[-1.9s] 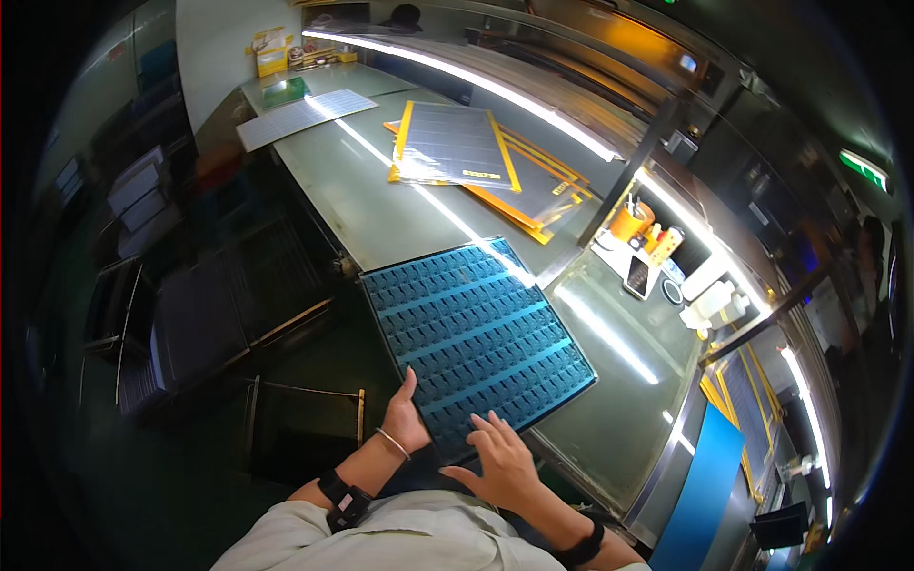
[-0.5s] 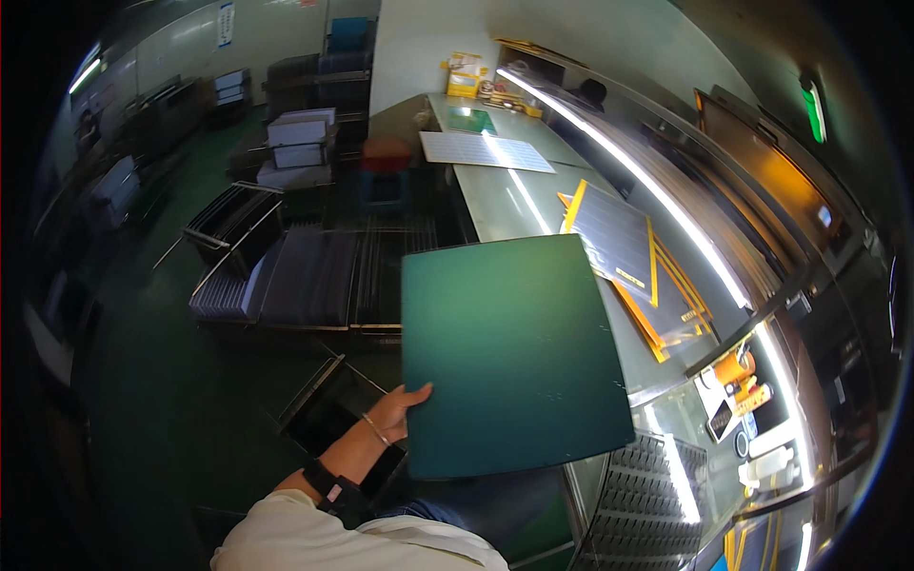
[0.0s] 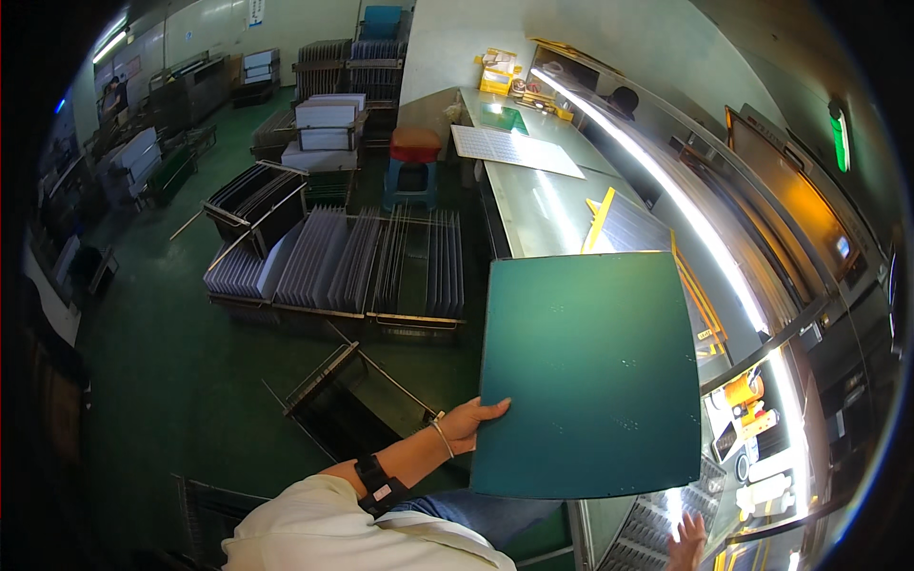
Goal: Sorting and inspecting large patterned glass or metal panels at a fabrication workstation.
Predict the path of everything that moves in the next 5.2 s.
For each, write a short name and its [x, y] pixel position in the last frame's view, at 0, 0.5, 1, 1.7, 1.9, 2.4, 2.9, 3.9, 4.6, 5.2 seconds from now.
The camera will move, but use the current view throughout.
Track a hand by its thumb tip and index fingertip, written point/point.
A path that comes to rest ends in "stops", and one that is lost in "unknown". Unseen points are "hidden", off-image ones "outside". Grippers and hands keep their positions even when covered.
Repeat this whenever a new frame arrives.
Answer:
teal coated panel: [588, 374] [602, 306] [531, 349] [522, 350] [498, 324] [296, 348] [345, 362] [354, 397] stops
clear film with fine pattern: hidden [608, 306] [531, 348] [589, 319] [702, 299] [660, 522] [656, 535] stops
left hand: [506, 401]/[518, 401] [520, 325]/[568, 336] [462, 365]/[506, 371] [474, 367]/[482, 371] [399, 341]/[408, 342] [251, 354]/[249, 350] [358, 382]/[352, 379] [382, 409]/[371, 409] [382, 411]/[379, 414] [384, 423]/[381, 425]
right hand: [699, 534]/[702, 514] [628, 433]/[627, 405] [482, 454]/[495, 433] [658, 344]/[649, 344] [816, 386]/[815, 383] outside outside outside outside [686, 567]/[694, 563]

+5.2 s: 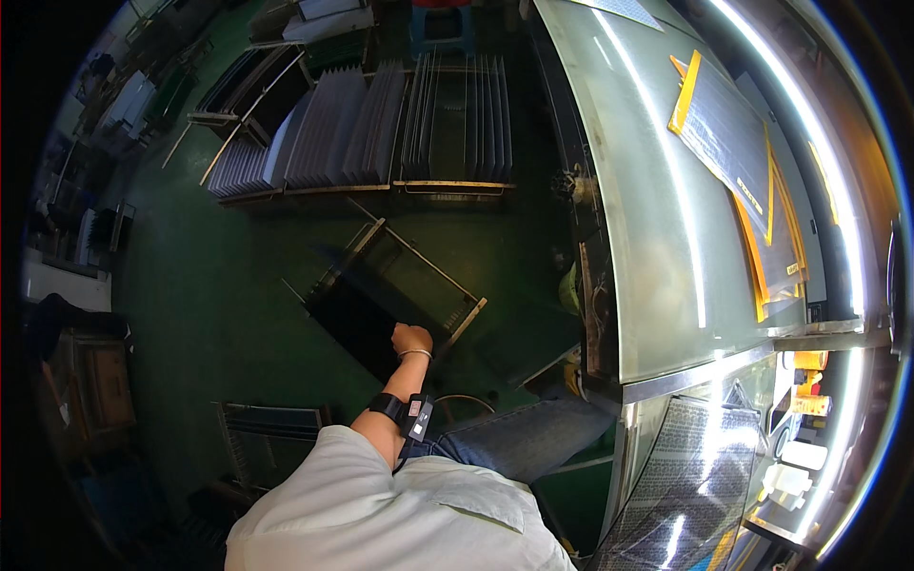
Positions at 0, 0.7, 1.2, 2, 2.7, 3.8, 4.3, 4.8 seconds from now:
clear film with fine pattern: [688, 482] [671, 500] outside outside outside outside outside outside
left hand: [411, 327]/[409, 329] [406, 317]/[402, 314] [680, 375]/[711, 327] unknown
right hand: [697, 530]/[705, 527] [710, 557]/[717, 554] outside [793, 555]/[792, 536] unknown

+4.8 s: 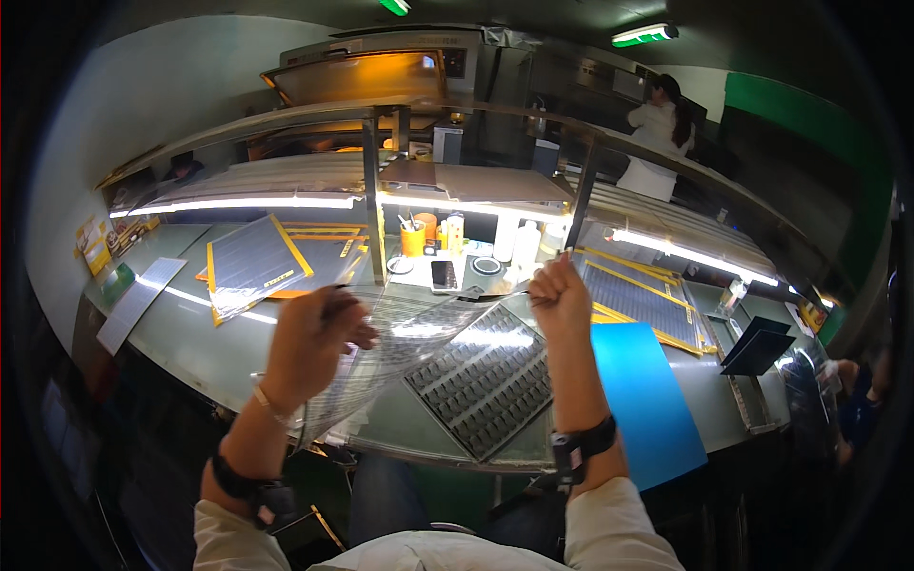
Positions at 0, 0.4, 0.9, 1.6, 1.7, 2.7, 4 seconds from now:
clear film with fine pattern: [386, 350] [273, 295] [192, 321] [224, 436] [223, 435] [234, 480] [245, 519]
black tape strips: [507, 293] [648, 352] [359, 403] [266, 423] [263, 427] [222, 445] [244, 406]
left hand: [356, 308]/[359, 315] [122, 251]/[135, 250] [84, 333]/[89, 324] [198, 438]/[170, 404] [209, 438]/[189, 409] [215, 458]/[212, 443] [218, 489]/[223, 486]
right hand: [568, 254]/[566, 272] [689, 310]/[669, 313] [364, 358]/[343, 376] [275, 394]/[241, 390] [269, 400]/[237, 396] [227, 447]/[211, 430] [235, 398]/[236, 404]

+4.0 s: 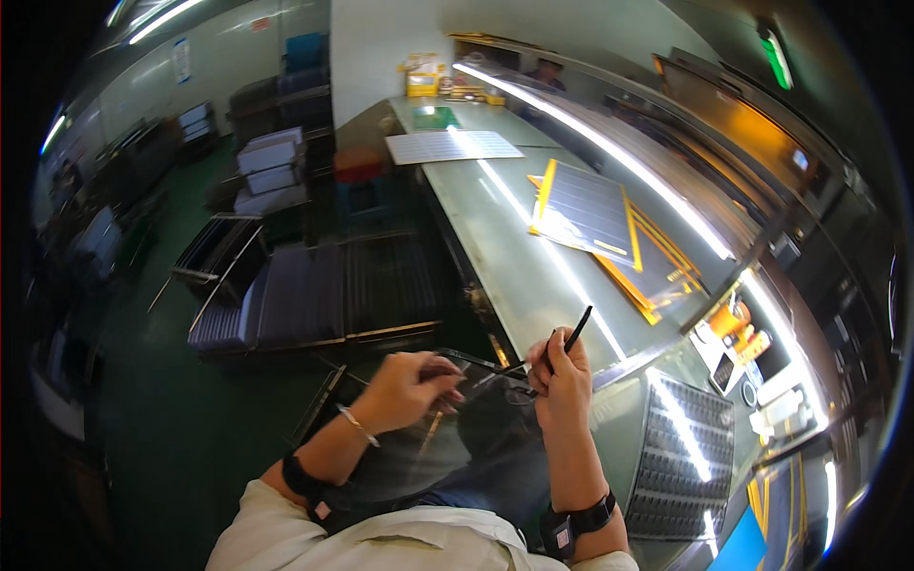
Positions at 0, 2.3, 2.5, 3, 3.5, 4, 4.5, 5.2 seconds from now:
clear film with bold dark pattern: [685, 457] [654, 489] [543, 480] [462, 460] [438, 447] [420, 443] [419, 467] [412, 386]
clear film with fine pattern: [457, 428] [558, 309] stops
black tape strips: [563, 347] [702, 458] [615, 460] [553, 432] [457, 406] [441, 383] [461, 384] [633, 402]
left hand: [453, 379]/[458, 378] [649, 485]/[667, 439] [571, 486]/[563, 479] [447, 431]/[444, 427] [430, 401]/[428, 399] [419, 391]/[422, 383] [441, 399]/[440, 395] [319, 318]/[324, 322]
right hand: [561, 333]/[556, 338] [683, 478]/[701, 451] [584, 478]/[589, 459] [533, 462]/[532, 401] [444, 397]/[445, 389] [432, 389]/[434, 375] [447, 370]/[449, 374] [685, 371]/[677, 377]

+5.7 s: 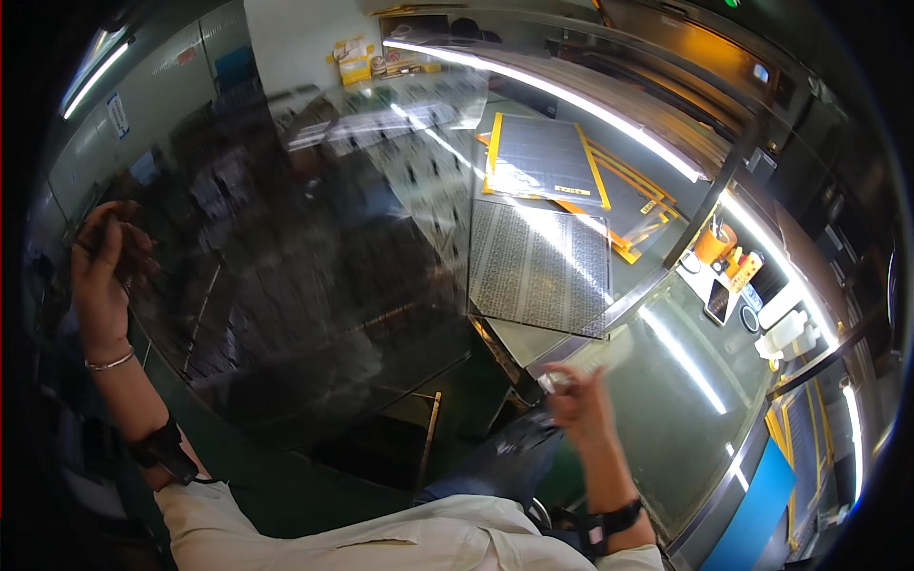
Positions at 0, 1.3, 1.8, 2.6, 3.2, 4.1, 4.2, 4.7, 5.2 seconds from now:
clear film with bold dark pattern: [314, 264] [422, 430] [425, 436] [428, 433] [458, 220] [537, 265] stops
black tape strips: [554, 388] [440, 365] [452, 371] [508, 357] [759, 443] [688, 440] [668, 424] [482, 416] [401, 285]
left hand: [115, 228]/[128, 212] [412, 367]/[407, 359] [416, 368]/[418, 364] [391, 373]/[395, 377] [245, 142]/[260, 158] [466, 265]/[464, 271] [472, 264]/[457, 268] [466, 377]/[504, 394] [393, 275]/[397, 268]
right hand: [592, 368]/[553, 370] [447, 373]/[434, 355] [435, 372]/[441, 360] [526, 320]/[525, 330] [789, 438]/[783, 434] [735, 432]/[708, 412] [707, 411]/[677, 392] [481, 386]/[473, 379] [574, 363]/[588, 323]

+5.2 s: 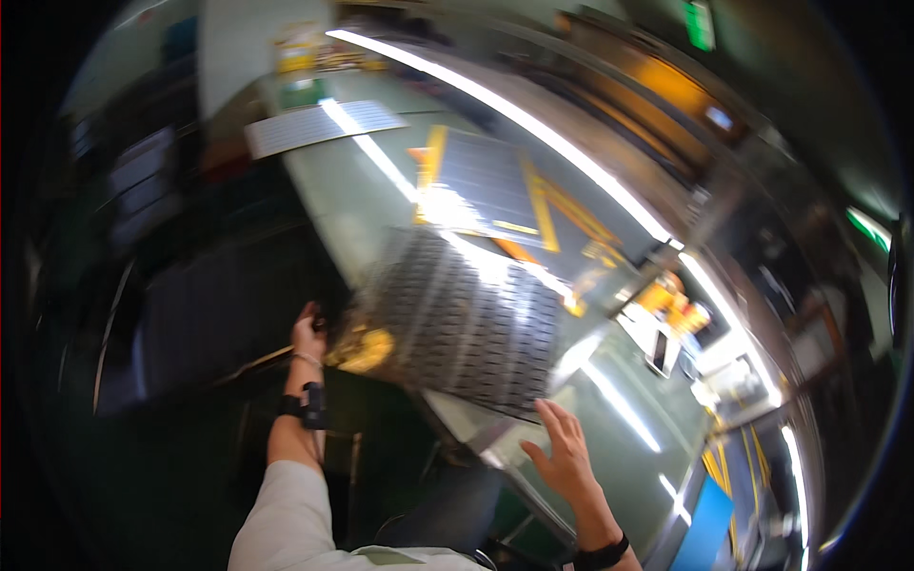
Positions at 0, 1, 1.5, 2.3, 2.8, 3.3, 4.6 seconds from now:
yellow-edged sleeves with dark films: hidden [746, 483] [723, 483] [728, 444] [744, 442] [741, 440] [749, 475]
yellow-edged sleeve labelled 28459: hidden hidden hidden [764, 506] [754, 495] [755, 504] outside
left hand: [309, 311]/[313, 303] [635, 356]/[629, 342] [731, 496]/[739, 490] [735, 478]/[724, 475] [756, 462]/[747, 465] [758, 440]/[749, 440] [720, 489]/[720, 468]
right hand: [525, 443]/[542, 403] [735, 558]/[735, 559] [723, 551]/[723, 560] [760, 498]/[754, 496] [744, 518]/[739, 522] [740, 553]/[741, 553] outside

